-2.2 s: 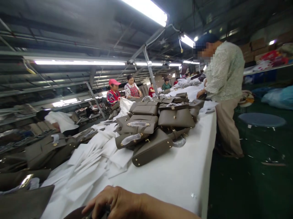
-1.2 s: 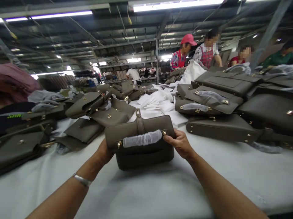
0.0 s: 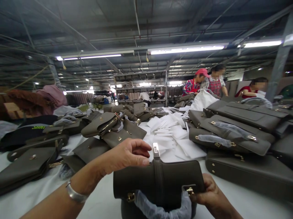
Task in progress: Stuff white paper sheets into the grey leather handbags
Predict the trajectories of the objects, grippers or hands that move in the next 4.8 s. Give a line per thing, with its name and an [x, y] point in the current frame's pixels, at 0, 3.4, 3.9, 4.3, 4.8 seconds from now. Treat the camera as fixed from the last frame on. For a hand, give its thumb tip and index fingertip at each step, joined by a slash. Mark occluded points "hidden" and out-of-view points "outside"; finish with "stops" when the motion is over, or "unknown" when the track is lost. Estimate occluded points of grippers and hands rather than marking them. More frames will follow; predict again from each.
grey leather handbag: [126, 134] [126, 134] [121, 139] [123, 143] [123, 142]
right hand: [190, 199]/[189, 196] [146, 149]/[142, 144] [124, 142]/[130, 137] [123, 143]/[131, 137] [128, 141]/[130, 137]

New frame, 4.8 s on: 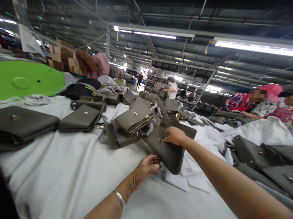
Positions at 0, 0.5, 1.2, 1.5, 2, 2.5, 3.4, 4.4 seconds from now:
grey leather handbag: [169, 145] [171, 189] [185, 193] [182, 195] [189, 201] [188, 196] [192, 197] [184, 183]
left hand: [160, 167]/[161, 160] [150, 154]/[148, 155] [164, 192]/[167, 181] [162, 191]/[165, 187] [173, 198]/[176, 193] [174, 205]/[174, 202] [176, 199]/[179, 201] [162, 182]/[164, 167]
right hand: [166, 141]/[168, 137] [186, 199]/[181, 202] [188, 184]/[182, 179] [187, 217]/[172, 208] [184, 208]/[183, 207] [188, 194]/[181, 193] outside/[193, 208] [195, 205]/[190, 199]

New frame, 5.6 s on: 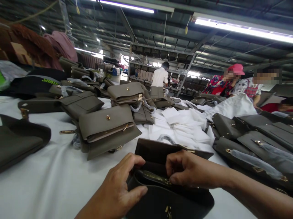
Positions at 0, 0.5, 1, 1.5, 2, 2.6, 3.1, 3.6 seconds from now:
grey leather handbag: [169, 186] [168, 186] [176, 195] [179, 195] [177, 197] [177, 198] [172, 196] [169, 191]
left hand: [141, 185]/[144, 166] [141, 181]/[144, 166] [164, 179]/[161, 176] [171, 168]/[168, 177] [149, 161]/[143, 168] [146, 168]/[143, 172] [140, 168]/[140, 158] [135, 168]/[140, 165]
right hand: [174, 182]/[170, 179] [165, 182]/[166, 177] [171, 178]/[169, 174] [194, 197]/[188, 190] [198, 198]/[195, 195] [183, 195]/[174, 185] [155, 182]/[141, 175] [155, 169]/[160, 172]

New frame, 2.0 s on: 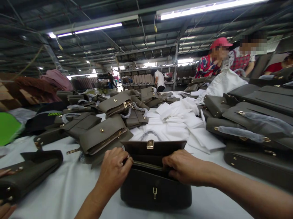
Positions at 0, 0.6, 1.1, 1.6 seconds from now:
grey leather handbag: [156, 178] [154, 179] [149, 178] [146, 175]
left hand: [131, 156]/[128, 163] [128, 162]/[128, 166] [124, 164]/[124, 156] [120, 165]/[124, 161]
right hand: [173, 175]/[172, 174] [157, 175]/[153, 170] [136, 171]/[124, 168] [137, 161]/[142, 163]

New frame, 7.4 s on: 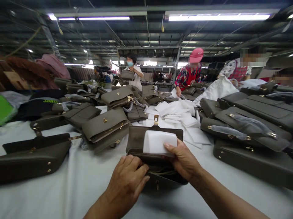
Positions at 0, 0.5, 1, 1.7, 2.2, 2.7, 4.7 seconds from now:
white paper sheet: [160, 143] [164, 140] [165, 139] [166, 140] [173, 149] [158, 159] hidden
left hand: [147, 174]/[150, 170] [147, 173]/[150, 176] [145, 178]/[150, 174] [144, 180]/[151, 160] [144, 176]/[145, 173] [146, 187]/[148, 179] [154, 180]/[150, 169]
right hand: [165, 142]/[164, 135] [169, 139]/[169, 133] [170, 138]/[170, 130] [172, 140]/[170, 130] [181, 150]/[175, 140] [167, 155]/[159, 148] [168, 173]/[167, 178]

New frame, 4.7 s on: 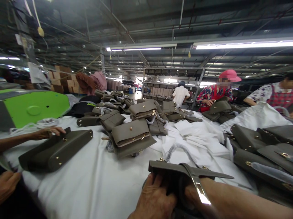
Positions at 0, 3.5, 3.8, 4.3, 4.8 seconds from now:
white paper sheet: hidden hidden [182, 183] [196, 179] hidden
left hand: [181, 210]/[175, 194] [156, 192]/[158, 178] [169, 181]/[165, 186] [193, 178]/[196, 177] [190, 177]/[193, 184]

